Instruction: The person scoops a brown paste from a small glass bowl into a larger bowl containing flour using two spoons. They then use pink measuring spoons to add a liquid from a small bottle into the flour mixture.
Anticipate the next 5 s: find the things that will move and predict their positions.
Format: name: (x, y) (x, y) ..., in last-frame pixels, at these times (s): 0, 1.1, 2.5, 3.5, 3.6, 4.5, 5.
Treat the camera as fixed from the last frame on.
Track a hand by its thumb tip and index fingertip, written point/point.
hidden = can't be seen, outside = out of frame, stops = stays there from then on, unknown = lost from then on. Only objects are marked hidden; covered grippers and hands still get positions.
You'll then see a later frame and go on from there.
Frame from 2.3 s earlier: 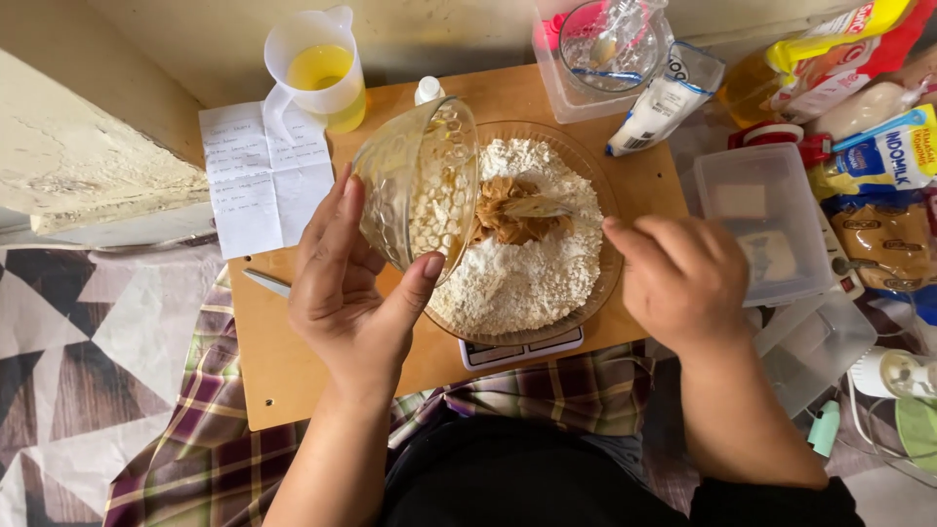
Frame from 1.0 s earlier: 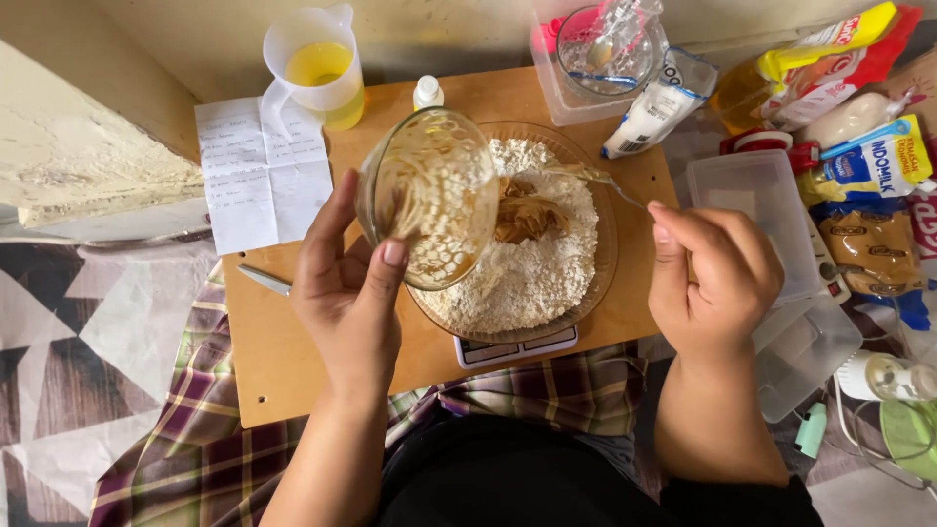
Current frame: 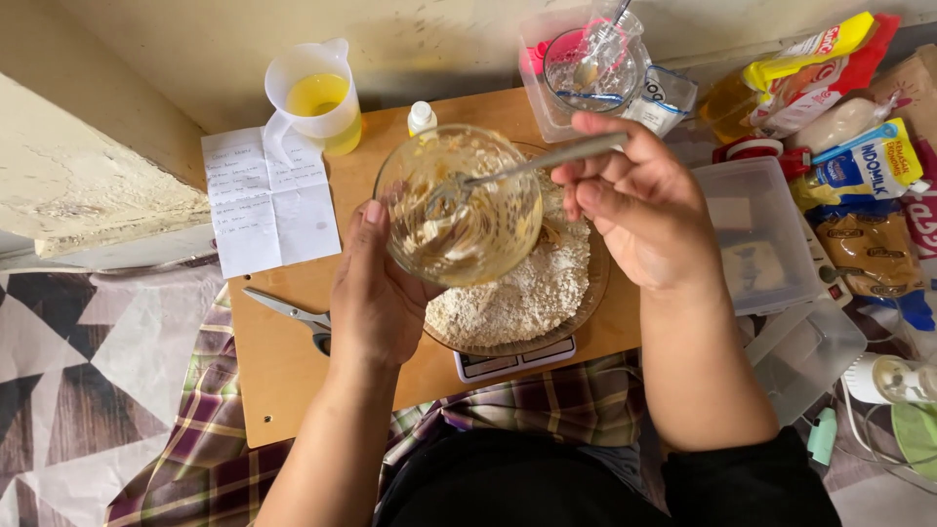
small glass bowl: (458, 205) (481, 26) (469, 80) stops
metal spoon: (520, 167) (514, 13) (495, 51) stops
pink measuring spoon set: (540, 56) (540, 56) (540, 56) (540, 56) (540, 56) outside (558, 39)
left hand: (374, 212)/(401, 205) outside/(436, 38) (446, 2)/(427, 87) (415, 101)/(427, 105) (409, 110)/(422, 107) (315, 213)/(381, 176) (523, 204)/(584, 190)
right hand: (583, 197)/(577, 129) (545, 9)/(524, 8) (502, 63)/(503, 63) (592, 7)/(600, 14) (606, 8)/(604, 23) outside outside

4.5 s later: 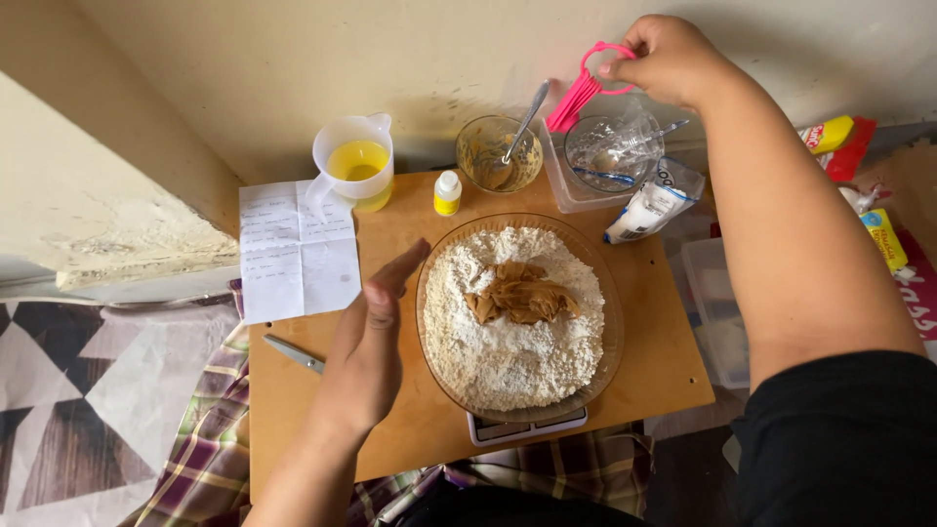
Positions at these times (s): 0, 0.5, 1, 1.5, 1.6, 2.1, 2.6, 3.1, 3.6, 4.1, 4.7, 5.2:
pink measuring spoon set: (581, 91) (597, 148) (494, 329) (521, 344) (521, 345) (518, 348) (525, 346) (519, 338) (515, 340) (502, 347) (477, 385) (508, 411)
left hand: (375, 287)/(422, 246) (560, 286)/(609, 270) (491, 319)/(523, 322) (554, 384)/(564, 350) (551, 388)/(561, 355) (540, 387)/(547, 368) (539, 383)/(542, 354) (530, 365)/(537, 344) (527, 365)/(534, 346) (505, 361)/(516, 344) (492, 412)/(503, 402) (524, 455)/(549, 448)
right hand: (601, 70)/(624, 65) (628, 74)/(675, 71) (631, 418)/(599, 421) (547, 406)/(543, 365) (545, 409)/(548, 390) (541, 393)/(551, 375) (544, 389)/(550, 382) (532, 384)/(543, 374) (539, 376)/(552, 361) (558, 387)/(560, 372) (568, 425)/(555, 431) (556, 439)/(561, 412)

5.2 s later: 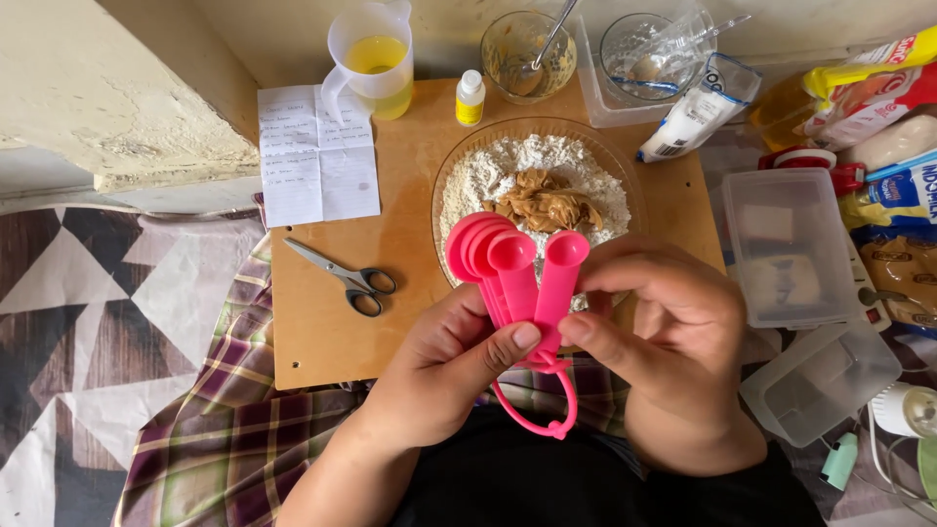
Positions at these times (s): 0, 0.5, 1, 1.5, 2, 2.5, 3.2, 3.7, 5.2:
pink measuring spoon set: (520, 297) (500, 287) (488, 268) (478, 275) (518, 280) (517, 298) (598, 348) (503, 262) (423, 224)
small bottle with yellow label: (470, 98) (470, 98) (470, 98) (470, 98) (470, 98) (470, 98) (470, 98) (470, 98) (534, 171)
left hand: (533, 332)/(559, 331) (496, 293)/(514, 277) (497, 295)/(510, 277) (486, 313)/(492, 301) (525, 322)/(544, 302) (522, 279)/(542, 297) (508, 407)/(525, 262) (520, 279)/(525, 306) (456, 240)/(471, 222)
right hand: (567, 316)/(574, 293) (601, 396)/(582, 380) (564, 392)/(565, 374) (524, 362)/(543, 325) (571, 324)/(569, 283) (587, 405)/(565, 368) (625, 367)/(649, 318) (515, 237)/(518, 216) (556, 171)/(534, 122)

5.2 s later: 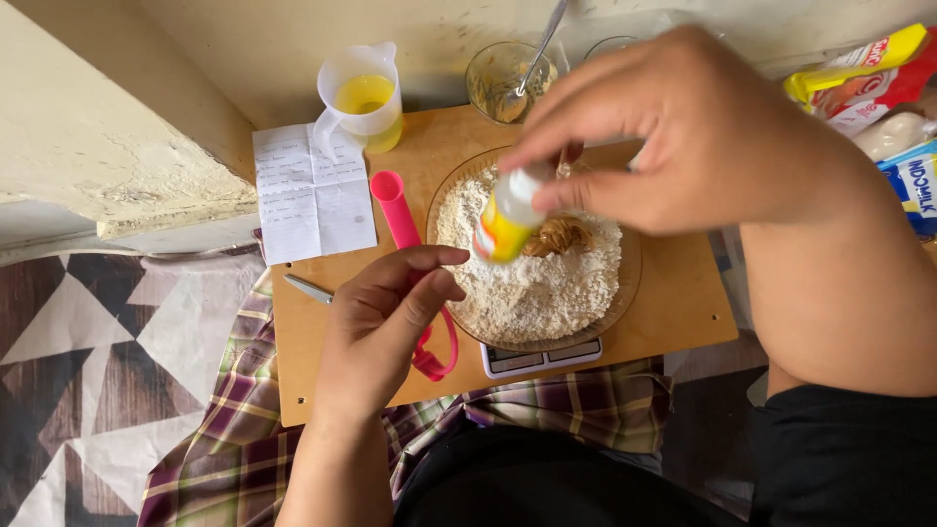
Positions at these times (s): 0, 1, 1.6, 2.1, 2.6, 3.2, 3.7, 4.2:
pink measuring spoon set: (411, 263) (454, 279) (441, 276) (446, 274) (450, 271) (450, 273) (464, 289) (473, 293)
small bottle with yellow label: (511, 215) (494, 321) (470, 318) (481, 322) (488, 328) (490, 323) (502, 336) (508, 341)
left hand: (444, 278)/(459, 258) (502, 349)/(503, 308) (506, 339)/(487, 318) (517, 348)/(497, 313) (524, 364)/(496, 304) (524, 357)/(496, 305) (533, 370)/(511, 312) (540, 381)/(519, 318)
right hand: (533, 213)/(507, 170) (536, 275)/(484, 266) (494, 293)/(455, 265) (502, 289)/(466, 271) (515, 250)/(518, 287) (540, 274)/(528, 247) (562, 336)/(543, 324) (558, 398)/(539, 271)

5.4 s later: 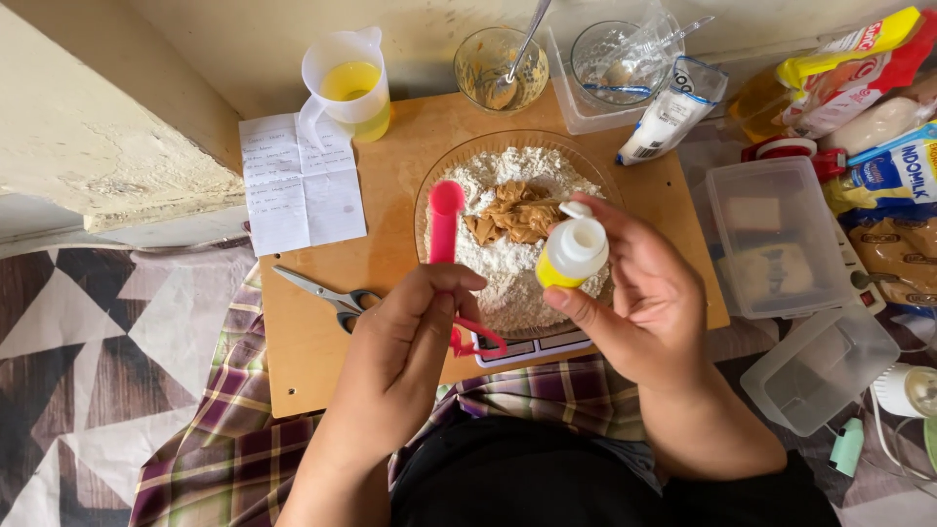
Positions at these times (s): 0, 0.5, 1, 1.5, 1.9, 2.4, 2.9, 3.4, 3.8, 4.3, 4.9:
pink measuring spoon set: (444, 259) (423, 317) (435, 284) (460, 293) (457, 301) (462, 301) (463, 297) (462, 294) stops
small bottle with yellow label: (571, 253) (585, 246) (586, 228) (555, 232) (551, 230) (547, 225) (547, 220) (547, 219) (548, 220) stops
left hand: (442, 299)/(479, 289) (408, 333)/(445, 330) (422, 292)/(427, 326) (450, 300)/(462, 325) (454, 299)/(461, 342) (463, 297)/(446, 348) (463, 291)/(438, 342) (462, 288)/(453, 345) (463, 289)/(459, 347) (466, 290)/(441, 339) (461, 287)/(454, 345)
right hand: (553, 299)/(589, 205) (566, 296)/(600, 193) (566, 272)/(603, 174) (544, 262)/(557, 192) (547, 246)/(552, 192) (568, 224)/(547, 192) (586, 209)/(546, 181) (590, 207)/(546, 180) (588, 208)/(545, 181) (586, 215)/(552, 183) (536, 244)/(562, 181)

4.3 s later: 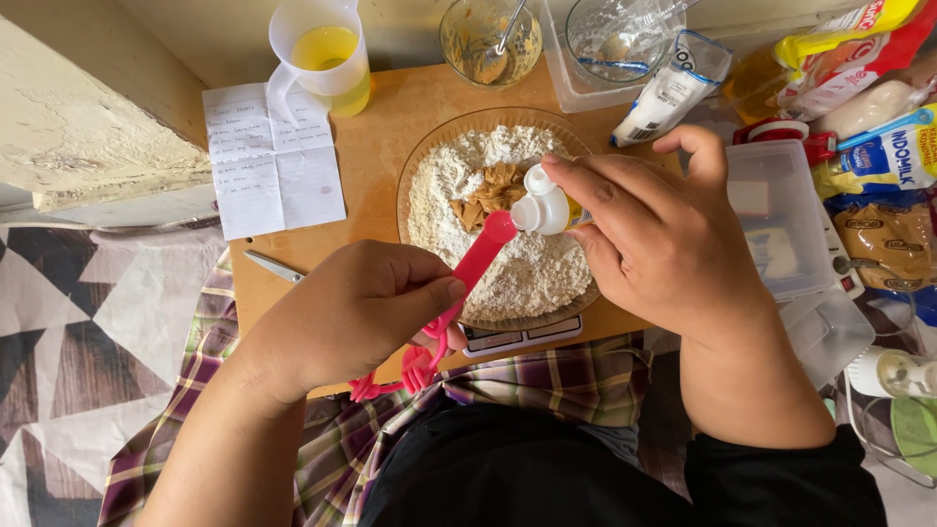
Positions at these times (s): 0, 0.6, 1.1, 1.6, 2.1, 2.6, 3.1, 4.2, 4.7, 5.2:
pink measuring spoon set: (457, 288) (454, 284) (453, 285) (452, 273) (455, 191) (483, 167) (528, 170) (539, 164) (536, 156) (535, 146)
small bottle with yellow label: (550, 211) (551, 215) (552, 216) (569, 218) (621, 205) (645, 205) stops
left hand: (458, 284)/(432, 338) (453, 282)/(446, 344) (455, 281)/(448, 337) (459, 264)/(452, 316) (439, 204)/(405, 245) (385, 226)/(421, 245) (487, 163)/(480, 187) (511, 163)/(503, 167) (509, 153)/(492, 161) (510, 152)/(497, 153)
right hand: (588, 203)/(554, 169) (534, 234)/(565, 166) (554, 218)/(583, 184) (542, 253)/(607, 166) (595, 235)/(664, 156) (614, 233)/(691, 159) (618, 236)/(698, 160) (622, 234)/(700, 159) (623, 234)/(703, 157) (623, 239)/(697, 161)

